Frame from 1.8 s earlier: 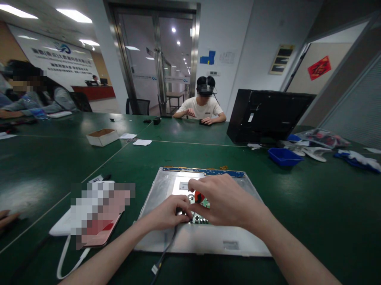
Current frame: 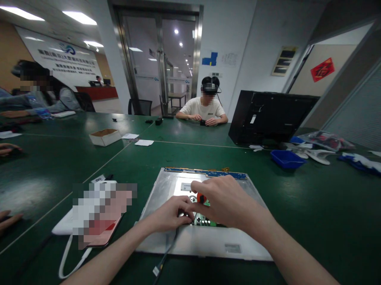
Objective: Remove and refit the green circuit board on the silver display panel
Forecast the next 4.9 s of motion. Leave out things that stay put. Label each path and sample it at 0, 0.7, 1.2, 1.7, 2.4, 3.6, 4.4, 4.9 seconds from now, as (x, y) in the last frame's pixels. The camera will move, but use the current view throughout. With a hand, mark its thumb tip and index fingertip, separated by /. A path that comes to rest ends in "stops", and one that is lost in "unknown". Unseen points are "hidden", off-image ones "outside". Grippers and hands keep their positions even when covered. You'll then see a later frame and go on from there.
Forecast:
orange and black screwdriver: (201, 199) (200, 199) (199, 199) (199, 200) (200, 200) (246, 199) (250, 213) (242, 208)
left hand: (192, 222)/(194, 223) (192, 222)/(194, 223) (192, 222)/(195, 223) (193, 223)/(195, 223) (194, 223)/(195, 222) (186, 200)/(188, 200) (188, 192)/(190, 189) (183, 187)/(184, 189)
right hand: (192, 203)/(199, 200) (199, 204)/(198, 198) (197, 205)/(198, 200) (196, 205)/(198, 200) (197, 203)/(199, 200) (251, 200)/(245, 196) (256, 216)/(247, 212) (246, 210)/(238, 207)

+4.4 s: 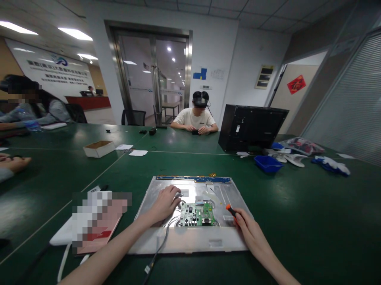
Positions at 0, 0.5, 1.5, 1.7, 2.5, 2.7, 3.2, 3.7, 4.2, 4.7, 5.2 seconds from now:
orange and black screwdriver: (233, 212) (227, 209) (212, 185) (211, 187) (210, 191) (209, 192) (210, 193) (223, 181) (209, 182) (207, 184) (206, 185)
left hand: (179, 198)/(182, 195) (175, 194)/(176, 196) (202, 199)/(204, 199) (201, 201)/(203, 202) (203, 208)/(205, 208) stops
right hand: (237, 214)/(231, 213) (230, 210)/(224, 209) (214, 184)/(213, 190) (213, 186)/(212, 192) (212, 191)/(208, 194) (212, 192)/(208, 195) (213, 192)/(210, 193) (223, 179)/(226, 178) (206, 183)/(208, 180) (205, 186)/(206, 182) (207, 187)/(205, 181)

